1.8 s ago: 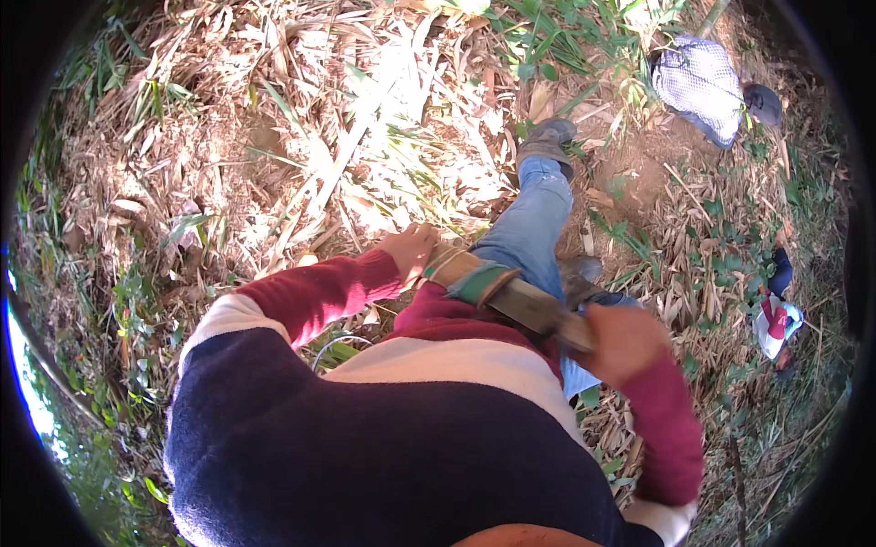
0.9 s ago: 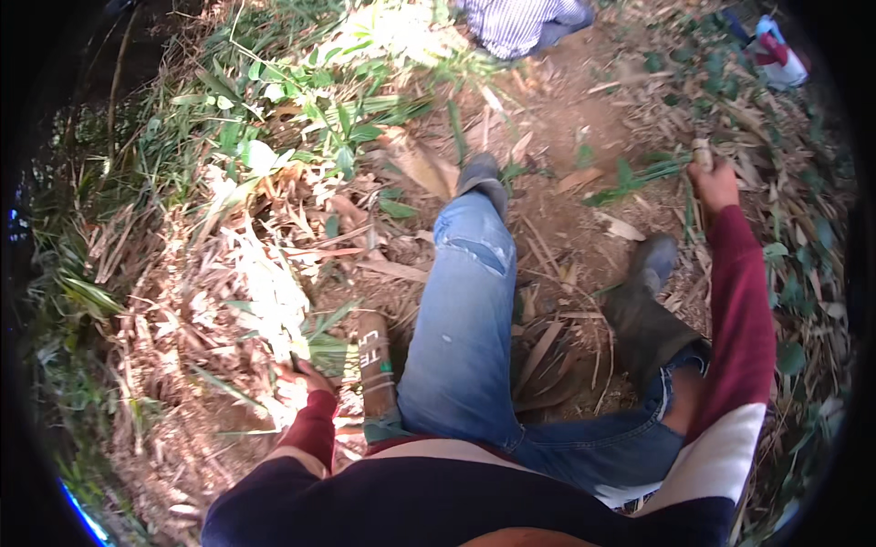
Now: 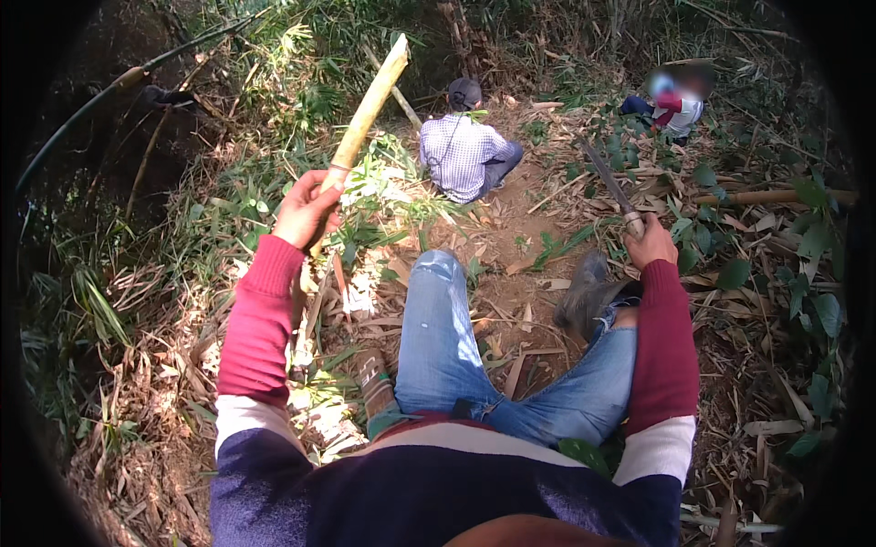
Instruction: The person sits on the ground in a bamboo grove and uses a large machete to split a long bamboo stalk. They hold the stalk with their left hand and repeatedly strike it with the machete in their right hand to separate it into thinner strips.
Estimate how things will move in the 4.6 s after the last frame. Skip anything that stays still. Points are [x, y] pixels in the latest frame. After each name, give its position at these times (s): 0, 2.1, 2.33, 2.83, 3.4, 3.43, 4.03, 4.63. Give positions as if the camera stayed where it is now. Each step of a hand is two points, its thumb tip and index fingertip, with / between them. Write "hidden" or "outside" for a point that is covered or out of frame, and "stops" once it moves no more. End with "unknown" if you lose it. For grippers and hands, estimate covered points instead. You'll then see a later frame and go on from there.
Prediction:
machete with wooden handle: [616, 191] [573, 185] [559, 192] [574, 190] [560, 249] [551, 259] [468, 272] [506, 289]
split bamboo strip: [348, 150] [395, 183] [375, 178] [342, 213] [445, 267] [446, 265] [464, 267] [480, 268]
left hand: [338, 189]/[336, 183] [343, 117]/[374, 125] [309, 141]/[343, 133] [298, 187]/[331, 195] [432, 241]/[443, 249] [437, 241]/[448, 247] [406, 207]/[421, 239] [418, 206]/[432, 239]
right hand: [630, 236]/[644, 219] [557, 221]/[558, 211] [543, 228]/[549, 223] [555, 223]/[561, 216] [537, 282]/[548, 272] [531, 292]/[543, 280] [475, 328]/[493, 311] [499, 332]/[517, 321]

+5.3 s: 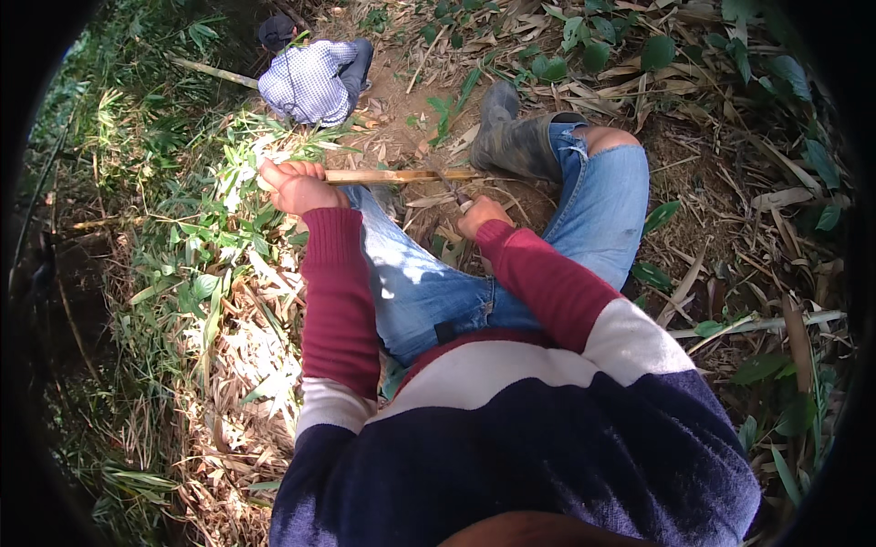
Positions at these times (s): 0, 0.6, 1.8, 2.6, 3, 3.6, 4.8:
machete with wooden handle: [449, 187] [440, 176] [460, 186] [457, 185] [465, 182] [453, 163] [456, 139]
split bamboo strip: [370, 175] [351, 152] [354, 134] [355, 128] [348, 107] [370, 106] [343, 162]
left hand: [253, 161]/[286, 183] [264, 118]/[295, 140] [246, 92]/[269, 113] [251, 85]/[280, 111] [263, 94]/[309, 73] [304, 66]/[303, 69] [273, 197]/[256, 191]
right hand: [454, 223]/[467, 204] [454, 214]/[466, 196] [469, 214]/[477, 206] [463, 219]/[475, 208] [469, 213]/[477, 218] [453, 194]/[459, 201] [442, 145]/[436, 165]

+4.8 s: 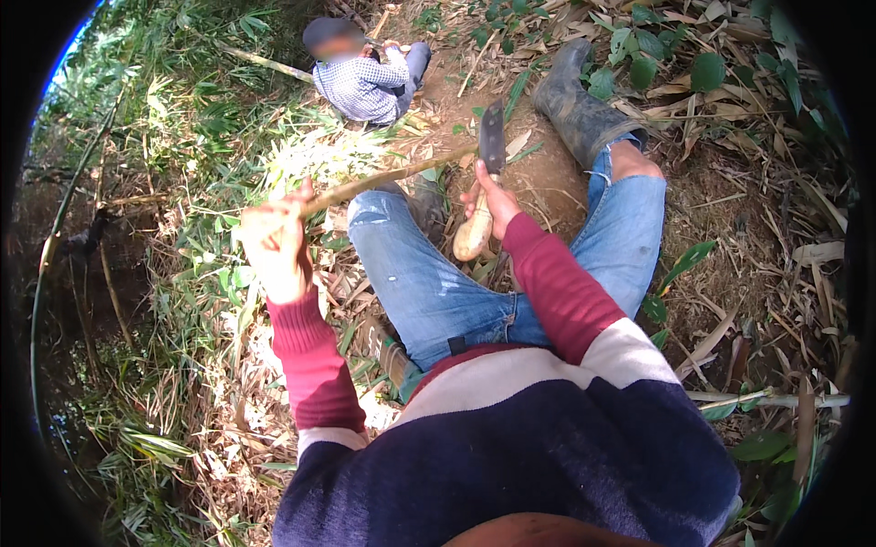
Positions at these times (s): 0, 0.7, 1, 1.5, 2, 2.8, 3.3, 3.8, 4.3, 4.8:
machete with wooden handle: [491, 157] [546, 9] [528, 12] [436, 80] [434, 97] [527, 141] [510, 159] [487, 171] [442, 183] [459, 189]
split bamboo strip: [370, 182] [488, 76] [512, 63] [434, 106] [402, 134] [373, 161] [403, 161] [386, 166] [392, 173] [406, 177]
left hand: [293, 222]/[278, 216] [429, 293]/[466, 274] [455, 51]/[423, 12] [396, 55]/[391, 42] [333, 83]/[353, 93] [252, 116]/[270, 137] [321, 120]/[342, 141] [339, 141]/[359, 161] [332, 156]/[358, 177] [328, 162]/[354, 184]
right hand: [475, 163]/[471, 183] [497, 53]/[517, 43] [500, 86]/[523, 58] [469, 143]/[479, 116] [448, 153]/[458, 133] [518, 165]/[520, 168] [505, 187]/[516, 189] [500, 214]/[514, 201] [474, 226]/[486, 207] [481, 230]/[493, 214]

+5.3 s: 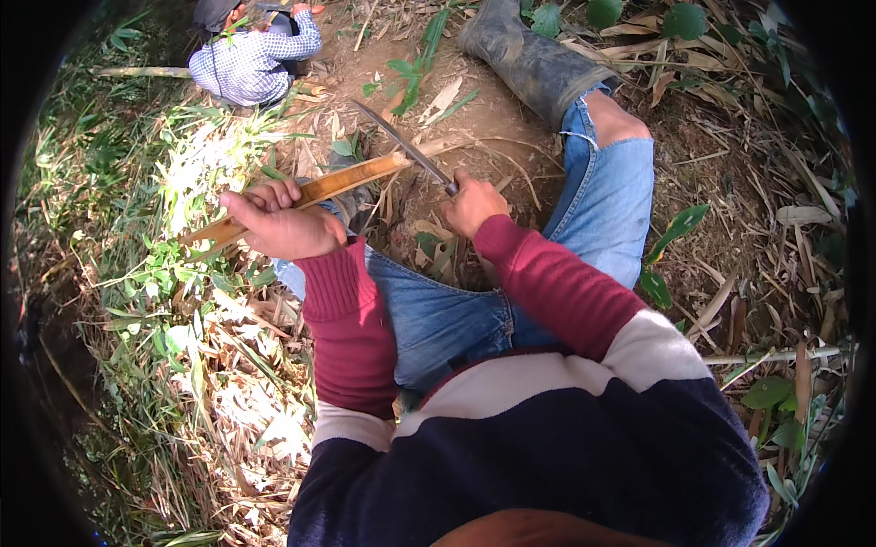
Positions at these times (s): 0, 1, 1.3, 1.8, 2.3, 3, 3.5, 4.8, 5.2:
machete with wooden handle: [418, 156] [416, 163] [412, 157] [424, 158] [473, 160] [472, 163] [478, 74] [533, 60] [520, 52]
split bamboo strip: [328, 186] [333, 183] [330, 179] [337, 180] [332, 174] [325, 171] [288, 219] [252, 308] [229, 337]
left hand: [215, 200]/[263, 212] [214, 197]/[257, 213] [215, 192]/[257, 209] [214, 198]/[245, 209] [214, 184]/[247, 201] [210, 180]/[248, 197] [146, 379]/[170, 383] [144, 501]/[134, 477] [142, 522]/[137, 505]
right hand: [446, 207]/[455, 187] [454, 207]/[461, 191] [454, 200]/[461, 184] [451, 203]/[461, 187] [482, 198]/[495, 186] [474, 203]/[490, 195] [446, 97]/[443, 106] [484, 85]/[479, 67] [462, 98]/[468, 80]

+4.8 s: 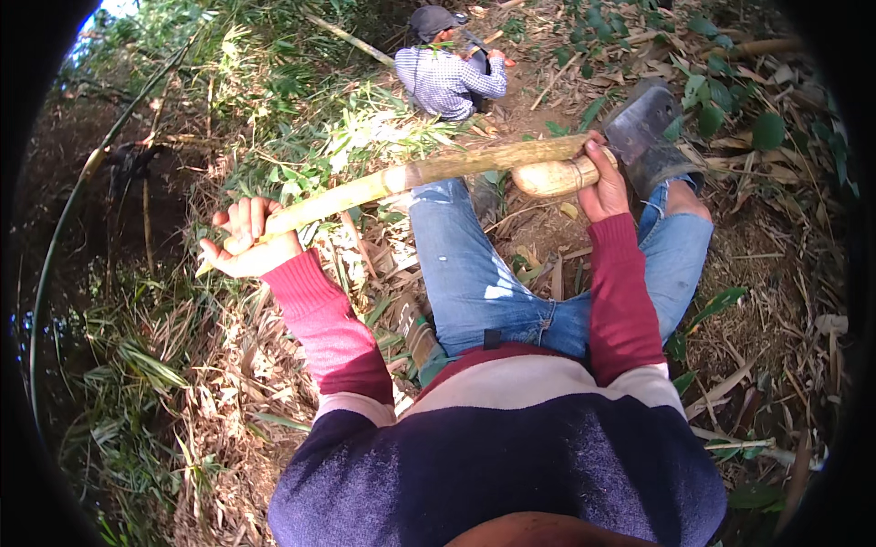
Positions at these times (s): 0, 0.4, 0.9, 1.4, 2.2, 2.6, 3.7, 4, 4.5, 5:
machete with wooden handle: [627, 137] [624, 133] [622, 166] [531, 191] [518, 196] [530, 203] [526, 200] [526, 206] [554, 192] [537, 196]
split bamboo strip: [394, 181] [367, 190] [409, 182] [484, 195] [484, 185] [488, 184] [495, 183] stops
left hand: [198, 245]/[215, 223] [189, 240]/[211, 219] [279, 174]/[279, 164] [436, 181]/[456, 186] [437, 189]/[460, 197] [450, 196]/[471, 205] [460, 202]/[478, 213] [462, 204]/[480, 213] [449, 195]/[471, 204] [453, 200]/[473, 211]
right hand: [589, 144]/[591, 133] [577, 154]/[585, 145] [590, 179]/[596, 181] [541, 225]/[555, 225] [551, 227]/[557, 219] [559, 229]/[563, 218] [568, 219]/[566, 205] [569, 217]/[562, 205] [572, 219]/[574, 208] [578, 211]/[571, 198]

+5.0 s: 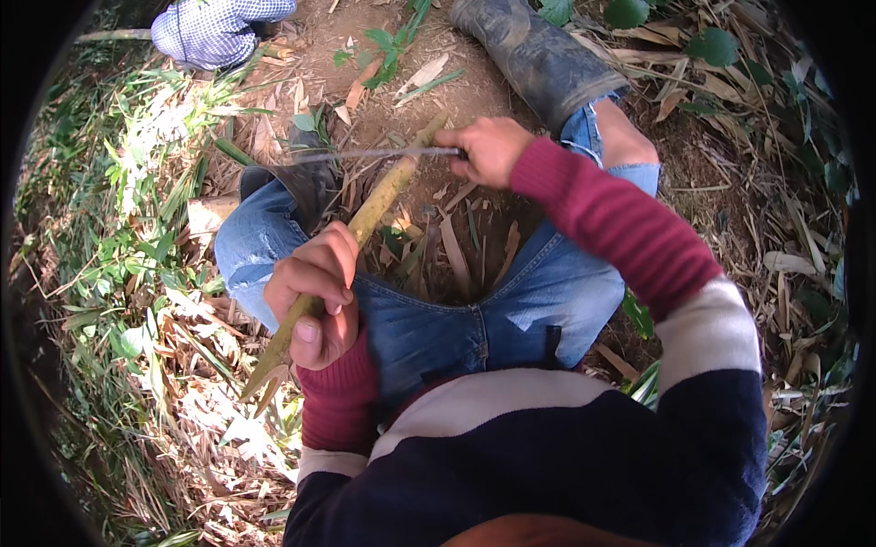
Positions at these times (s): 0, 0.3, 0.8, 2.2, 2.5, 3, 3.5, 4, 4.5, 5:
machete with wooden handle: [390, 152] [371, 170] [405, 147] [355, 160] [353, 150] [385, 133] [455, 144] [433, 111] [426, 126] [426, 140]
split bamboo strip: [352, 237] [343, 236] [335, 236] [307, 199] [298, 188] [298, 174] [310, 165] [219, 238] [127, 287] [191, 129]
left hand: [309, 338]/[338, 304] [273, 319]/[319, 290] [232, 303]/[292, 275] [191, 248]/[228, 233] [179, 238]/[215, 221] [170, 220]/[202, 209] [171, 183]/[204, 179] [75, 269]/[120, 137] unknown
right hand: [458, 158]/[439, 138] [442, 177]/[424, 156] [443, 183]/[438, 161] [400, 207]/[408, 187] [397, 200]/[404, 182] [413, 185]/[421, 173] [450, 175]/[455, 169] [419, 161]/[428, 142] [414, 201]/[418, 174] [407, 195]/[405, 177]

